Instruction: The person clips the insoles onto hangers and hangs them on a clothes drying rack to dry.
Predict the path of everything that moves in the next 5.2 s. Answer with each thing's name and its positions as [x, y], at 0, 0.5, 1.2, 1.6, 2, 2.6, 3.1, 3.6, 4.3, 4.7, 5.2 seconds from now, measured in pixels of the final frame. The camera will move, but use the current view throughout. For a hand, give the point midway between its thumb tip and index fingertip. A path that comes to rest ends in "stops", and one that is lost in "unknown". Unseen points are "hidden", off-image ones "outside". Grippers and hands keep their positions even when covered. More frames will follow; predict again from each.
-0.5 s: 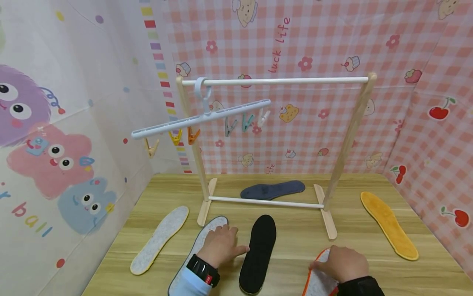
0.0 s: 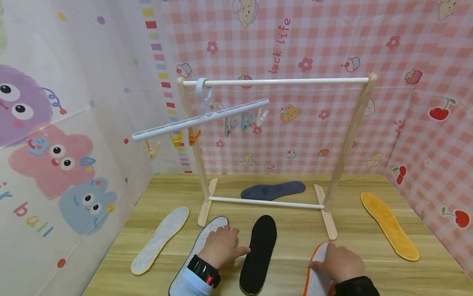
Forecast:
gray insole with orange trim: [319, 280] [319, 278] [319, 277] [320, 277] [321, 273] [321, 268] [319, 261] [316, 252] [315, 243] [313, 239] [311, 238]
left hand: [241, 238] [242, 239] [243, 241] [243, 241] [244, 242] [244, 242] [244, 241] [244, 241] [242, 237] [234, 228] [224, 216]
right hand: [315, 257] [314, 253] [315, 260] [316, 259] [322, 253] [320, 247] [317, 239] [315, 231] [315, 220] [313, 218] [311, 216]

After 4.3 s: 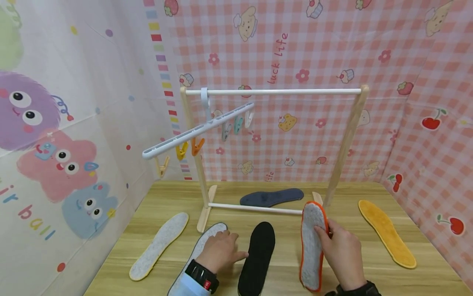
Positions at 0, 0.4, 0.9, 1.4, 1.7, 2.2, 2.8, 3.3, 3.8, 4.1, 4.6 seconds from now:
left hand: [241, 242] [233, 233] [223, 221] [213, 212] [203, 208] [183, 197] [169, 183] [162, 171] [163, 162] [165, 162] [170, 165]

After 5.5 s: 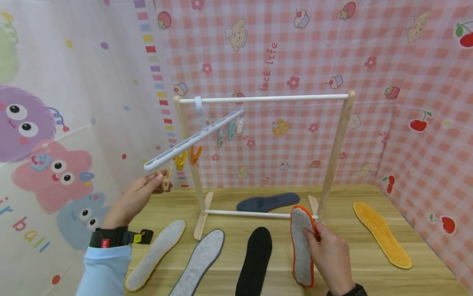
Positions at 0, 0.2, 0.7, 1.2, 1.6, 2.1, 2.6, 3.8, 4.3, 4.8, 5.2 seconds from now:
gray insole with orange trim: [302, 247] [302, 247] [302, 247] [302, 246] [301, 245] [302, 243] [300, 243] [287, 241] [273, 240] [265, 239] [263, 236]
light blue clip hanger: [205, 132] [205, 132] [206, 133] [216, 133] [225, 134] [239, 134] [254, 134] [266, 136] [273, 135] stops
left hand: [168, 173] [170, 173] [173, 169] [186, 174] [200, 174] [216, 177] [235, 175] [259, 178] [261, 179] stops
right hand: [301, 227] [301, 226] [302, 227] [301, 227] [301, 224] [301, 223] [300, 222] [286, 221] [273, 221] [266, 217] [264, 214]

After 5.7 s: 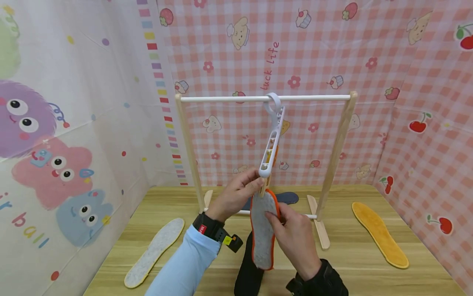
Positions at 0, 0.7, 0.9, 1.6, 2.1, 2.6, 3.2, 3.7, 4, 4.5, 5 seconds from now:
gray insole with orange trim: [263, 230] [260, 231] [257, 231] [244, 226] [235, 206] stops
left hand: [263, 179] [261, 179] [260, 179] [246, 179] [234, 177] [225, 181] [218, 192] [220, 201] [219, 207] [225, 219] [228, 233]
right hand: [264, 209] [262, 212] [261, 212] [264, 217] [268, 218] [273, 221] [281, 223] [287, 228] [290, 232] [295, 236] [301, 239]

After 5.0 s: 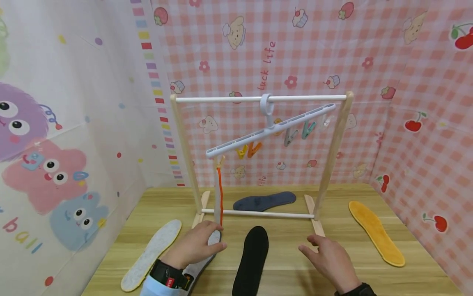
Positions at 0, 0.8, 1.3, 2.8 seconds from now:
left hand: [225, 234] [222, 251] [221, 252] [221, 258]
right hand: [298, 240] [323, 250] [344, 246] [373, 230]

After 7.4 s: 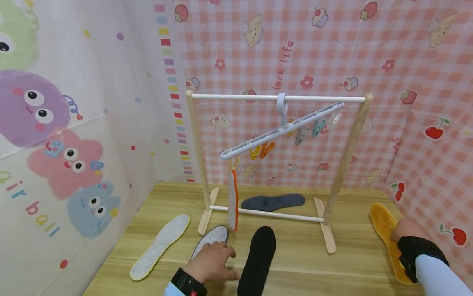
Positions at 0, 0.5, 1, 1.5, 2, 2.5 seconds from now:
yellow insole: hidden hidden [385, 230] [379, 222] [374, 219] [371, 219]

